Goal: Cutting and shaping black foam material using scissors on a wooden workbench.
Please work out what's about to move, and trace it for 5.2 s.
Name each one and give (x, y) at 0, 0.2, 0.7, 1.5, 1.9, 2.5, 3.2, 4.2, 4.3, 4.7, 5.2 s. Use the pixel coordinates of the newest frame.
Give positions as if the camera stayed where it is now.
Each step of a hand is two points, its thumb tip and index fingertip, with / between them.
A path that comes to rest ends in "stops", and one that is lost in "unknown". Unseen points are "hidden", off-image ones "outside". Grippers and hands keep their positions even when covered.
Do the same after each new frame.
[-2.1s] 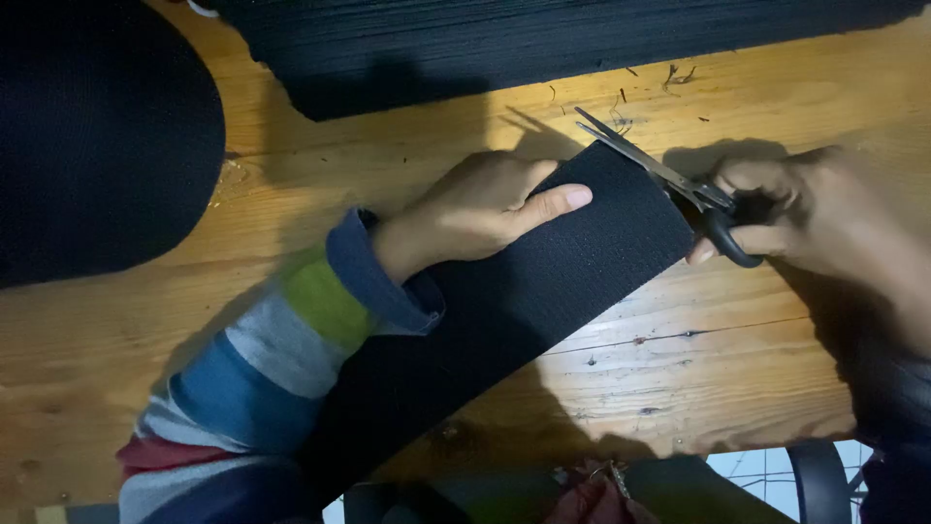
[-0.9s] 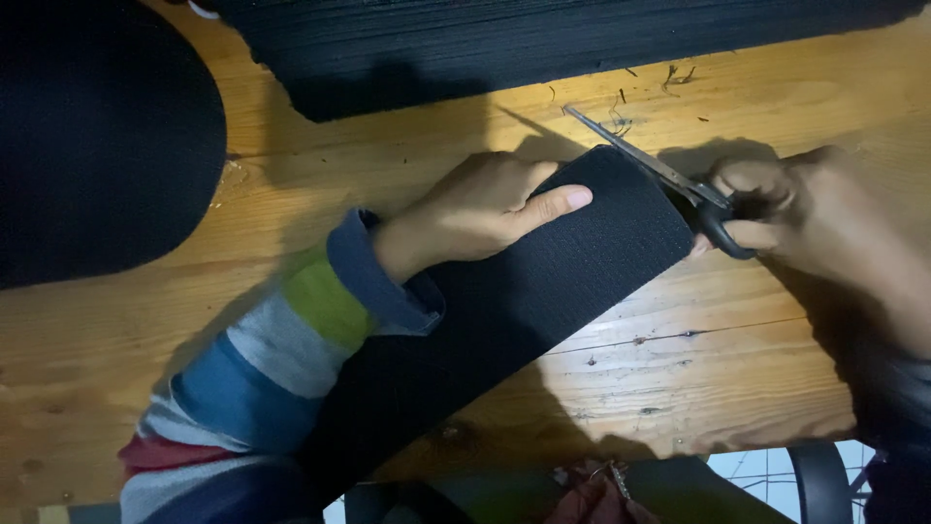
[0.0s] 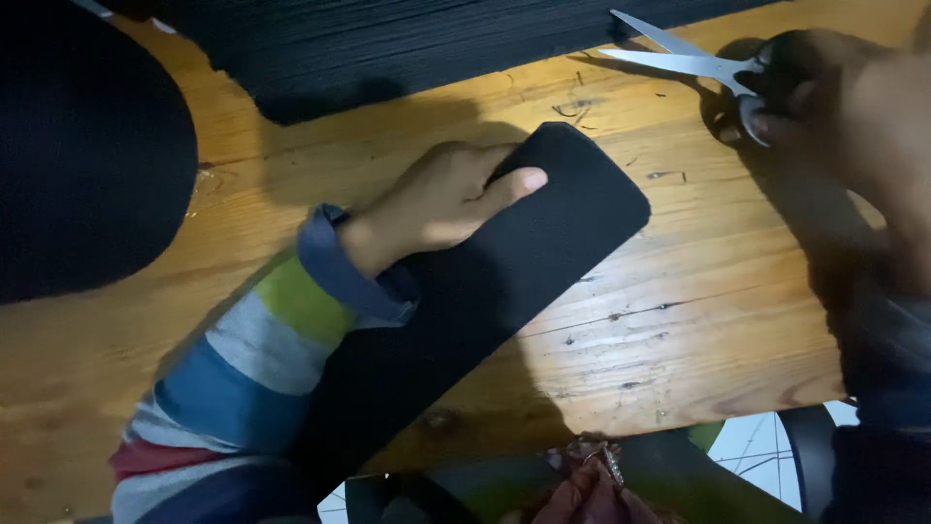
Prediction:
black-handled scissors: (716, 67) (706, 66) (718, 137) (713, 123) (705, 123) (719, 107) (666, 99) (686, 87) (687, 87) (689, 92) (694, 97)
long black foam strip: (458, 303) (458, 306) (454, 315) (453, 303) (448, 302) (442, 291) (437, 284) (433, 293) stops
left hand: (537, 176)/(502, 194) (533, 178)/(494, 191) (532, 181)/(504, 179) (524, 162)/(482, 187) (533, 188)/(481, 193) (511, 171)/(497, 162) (507, 154)/(486, 160) (517, 160)/(500, 162) (508, 152)/(497, 164) (504, 143)/(467, 169) (510, 158)/(460, 179)
right hand: (760, 119)/(783, 69) (764, 112)/(792, 63) (659, 228)/(666, 188) (633, 203)/(653, 178) (630, 203)/(656, 163) (635, 189)/(657, 155) (607, 176)/(629, 161) stops

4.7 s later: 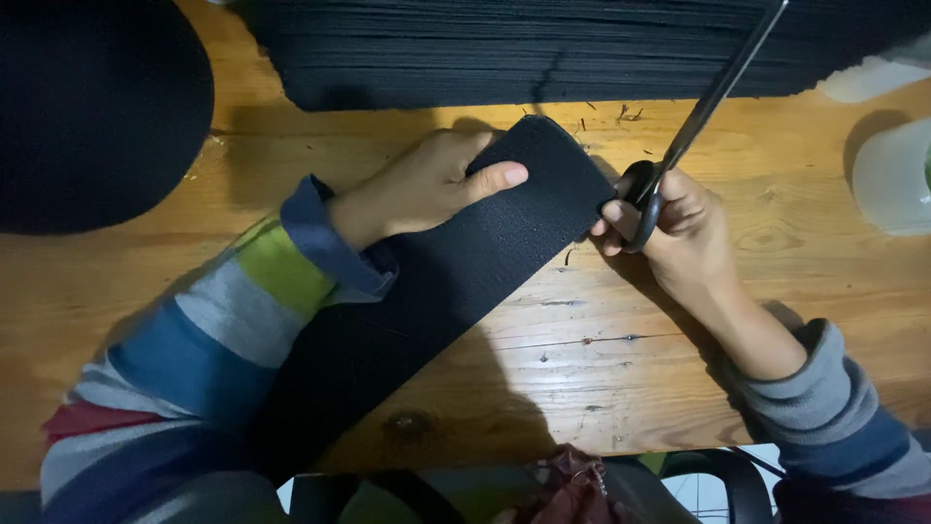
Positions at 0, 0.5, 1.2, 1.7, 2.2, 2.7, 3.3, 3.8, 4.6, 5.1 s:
black-handled scissors: (678, 148) (681, 153) (678, 157) (666, 160) (681, 148) (657, 139) (660, 153) (660, 156) (655, 157) (669, 163)
left hand: (520, 160)/(481, 179) (525, 173)/(474, 186) (520, 167)/(471, 186) (531, 179)/(471, 189) (534, 189)/(478, 187) (538, 192)/(506, 190) (533, 189)/(491, 192) (533, 192)/(507, 188) (534, 191)/(489, 194) (533, 191)/(508, 183)
right hand: (598, 207)/(611, 195) (602, 209)/(615, 197) (600, 208)/(614, 195) (595, 215)/(614, 200) (671, 227)/(683, 177) (689, 207)/(683, 143) (705, 174)/(687, 141) (721, 183)/(689, 150) (697, 182)/(707, 168) (717, 187)/(705, 152)

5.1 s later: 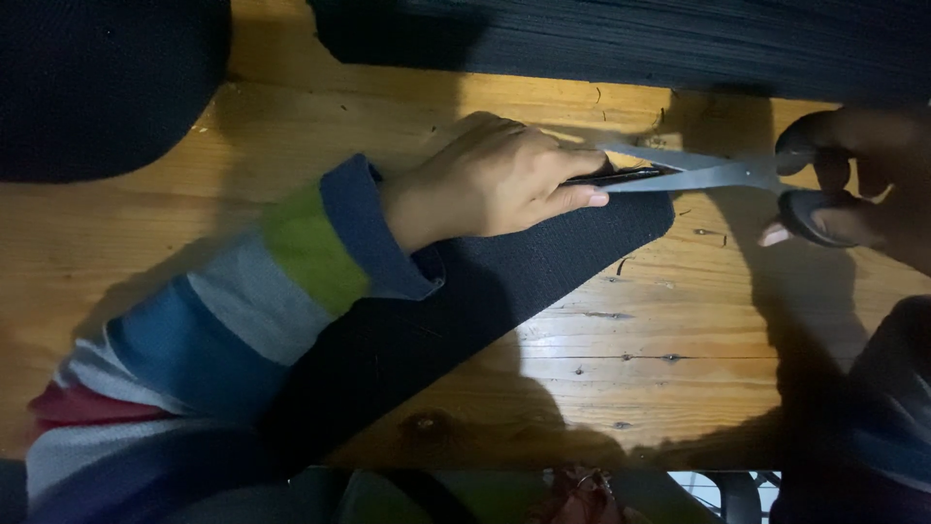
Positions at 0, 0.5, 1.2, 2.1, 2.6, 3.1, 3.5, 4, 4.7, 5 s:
black-handled scissors: (743, 173) (735, 171) (731, 174) (770, 127) (794, 124) (732, 155) (723, 176) stops
left hand: (601, 198)/(568, 181) (601, 198)/(574, 181) (602, 203)/(554, 190) (606, 194)/(554, 185) (609, 184)/(547, 172) (609, 195)/(571, 182) (607, 199)/(581, 180) (606, 198)/(594, 178) (603, 204)/(601, 176) (603, 201)/(558, 189)
right hand: (796, 210)/(789, 167) (772, 233)/(776, 166) (798, 201)/(768, 156) (782, 189)/(804, 168) (771, 225)/(792, 156) (763, 260)/(770, 155) (766, 263)/(765, 153) (756, 242)/(762, 168) (766, 231)/(760, 187) (775, 227)/(771, 188)

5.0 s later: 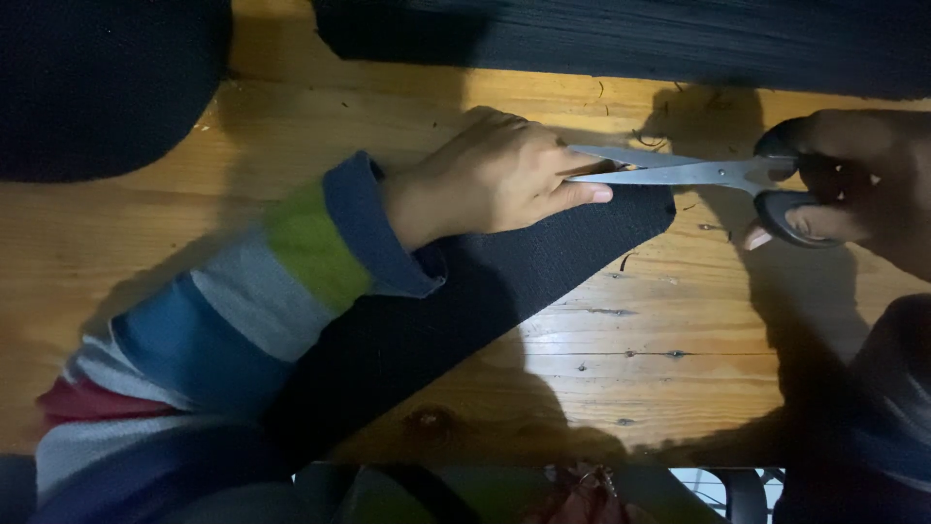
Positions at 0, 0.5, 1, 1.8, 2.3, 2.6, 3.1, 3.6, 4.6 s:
black-handled scissors: (720, 173) (786, 114) (798, 134) (734, 209) (709, 207) (711, 211) (700, 228) (700, 231) (765, 233)
long black foam strip: (468, 298) (466, 297) (473, 290) (471, 282) (471, 269) (471, 267) (471, 268) (466, 270) (454, 263)
left hand: (603, 195)/(558, 184) (605, 193)/(566, 181) (607, 179)/(534, 166) (604, 141)/(529, 147) (585, 124)/(539, 114) (591, 121)/(559, 101) (593, 131)/(568, 102) (596, 126)/(593, 67) (579, 94)/(567, 20)
right hand: (777, 221)/(773, 182) (787, 178)/(846, 149) (757, 226)/(792, 173) (681, 258)/(676, 242) (655, 272)/(645, 253) (680, 278)/(639, 265) (690, 306)/(636, 316) (692, 305)/(624, 306) (736, 302)/(686, 337)

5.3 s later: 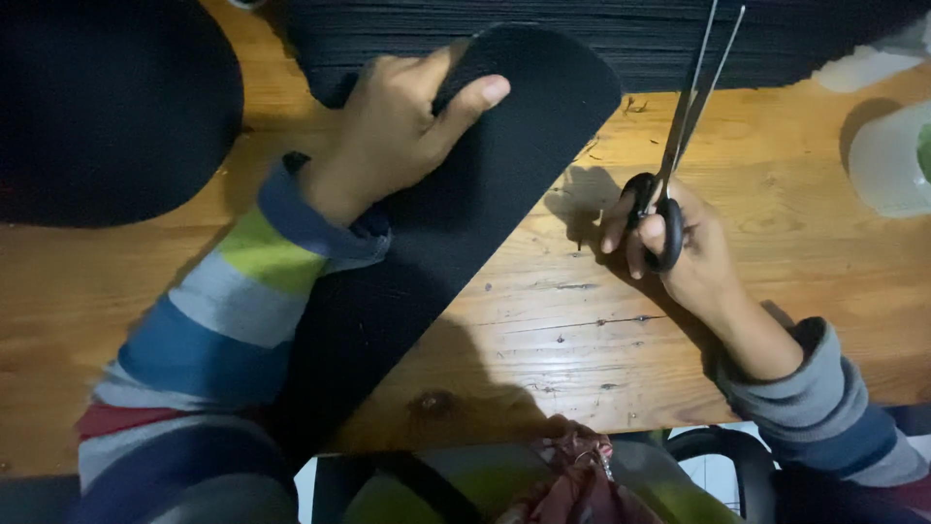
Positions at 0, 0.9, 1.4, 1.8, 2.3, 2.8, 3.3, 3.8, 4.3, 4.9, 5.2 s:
black-handled scissors: (666, 172) (612, 184) (611, 182) (613, 183) (612, 181) (612, 183) stops
left hand: (497, 89)/(464, 84) (510, 110)/(490, 84) (517, 117)/(493, 92) (516, 117)/(493, 91) (517, 118)/(498, 89) (515, 118)/(495, 90) (520, 119)/(492, 101) (519, 118)/(494, 94) (517, 119)/(499, 87) (509, 108)/(511, 57) (505, 108)/(495, 87)
right hand: (647, 224)/(619, 220) (607, 237)/(584, 242) (604, 231)/(586, 240) (609, 233)/(585, 246) (612, 232)/(583, 247) (607, 234)/(583, 239) (603, 233)/(588, 253) (599, 234)/(597, 262) (608, 227)/(596, 273) (619, 235)/(610, 292) (616, 243)/(594, 278)

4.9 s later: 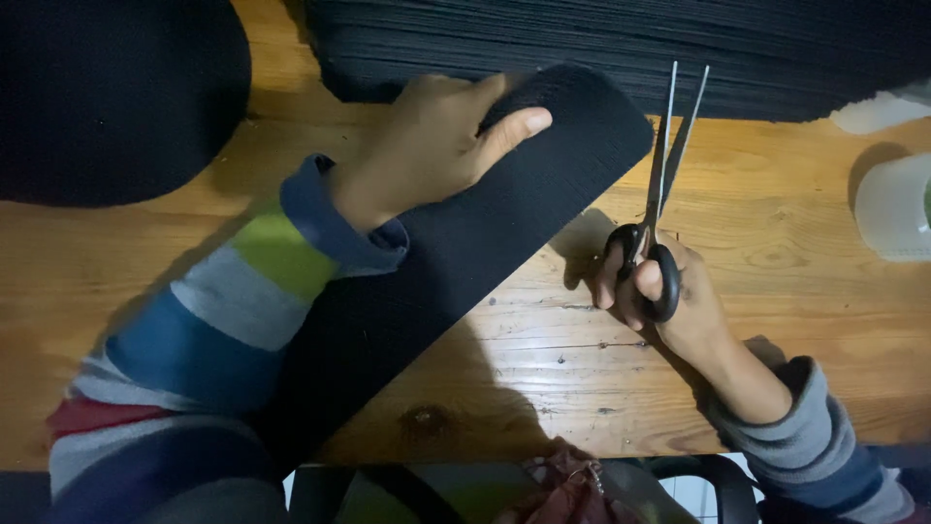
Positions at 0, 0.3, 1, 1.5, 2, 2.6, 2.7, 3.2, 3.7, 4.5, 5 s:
black-handled scissors: (652, 213) (646, 213) (639, 213) (632, 212) (667, 195) (713, 184) (725, 191) (729, 214) (749, 228) (802, 266) (802, 266)
long black foam strip: (447, 261) (444, 260) (445, 266) (444, 268) (447, 267) (450, 280) (458, 281) (522, 325) (546, 309) (739, 237) (638, 91)
left hand: (539, 122)/(544, 68) (536, 122)/(524, 97) (547, 134)/(518, 111) (545, 134)/(511, 122) (549, 139)/(513, 126) (561, 165)/(510, 160) (567, 169)/(505, 167) (679, 251)/(647, 213) (719, 239)/(705, 193) (637, 250)/(658, 194) outside
right hand: (648, 268)/(624, 320) (642, 276)/(608, 304) (629, 266)/(614, 286) (605, 252)/(603, 275) (634, 242)/(637, 257) (733, 227)/(752, 192) (749, 233)/(767, 194) (762, 244)/(783, 210) (732, 223)/(729, 231) unknown

